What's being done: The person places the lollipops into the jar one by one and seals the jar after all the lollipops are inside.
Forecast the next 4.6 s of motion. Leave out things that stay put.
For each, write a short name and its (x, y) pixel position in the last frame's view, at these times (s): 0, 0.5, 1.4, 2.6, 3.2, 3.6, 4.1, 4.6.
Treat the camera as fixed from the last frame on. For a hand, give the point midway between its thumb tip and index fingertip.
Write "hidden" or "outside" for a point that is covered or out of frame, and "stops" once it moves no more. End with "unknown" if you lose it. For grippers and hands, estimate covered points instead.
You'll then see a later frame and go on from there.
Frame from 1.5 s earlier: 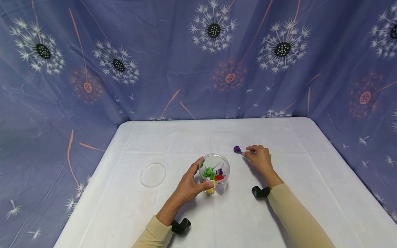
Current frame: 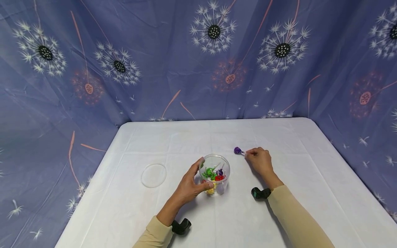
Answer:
purple-wrapped lollipop: (238, 150) (236, 149) (218, 163) (209, 176) stops
right hand: (251, 154) (248, 146) (227, 156) (212, 170) (220, 157) (234, 155) (230, 170) (225, 172)

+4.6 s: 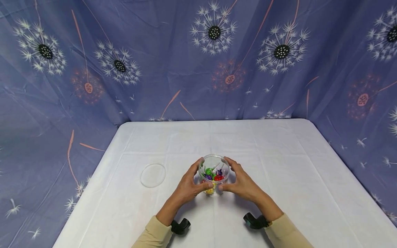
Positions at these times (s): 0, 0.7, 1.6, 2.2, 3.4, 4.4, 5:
clear round plastic lid: (153, 175) (153, 175) (153, 175) (153, 175) (154, 174) (171, 170) (182, 169)
left hand: (212, 171) (211, 171) (192, 170) (162, 169) (154, 175) (172, 170) (183, 171)

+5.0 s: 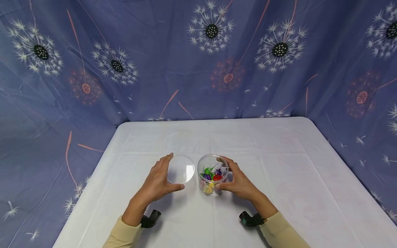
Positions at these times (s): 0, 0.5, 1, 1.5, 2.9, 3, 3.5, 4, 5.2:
clear round plastic lid: (181, 169) (183, 169) (182, 162) (190, 158) (214, 166) stops
left hand: (181, 171) (183, 169) (186, 160) (197, 156) (219, 163) (217, 163) (208, 167) (211, 169) (212, 168)

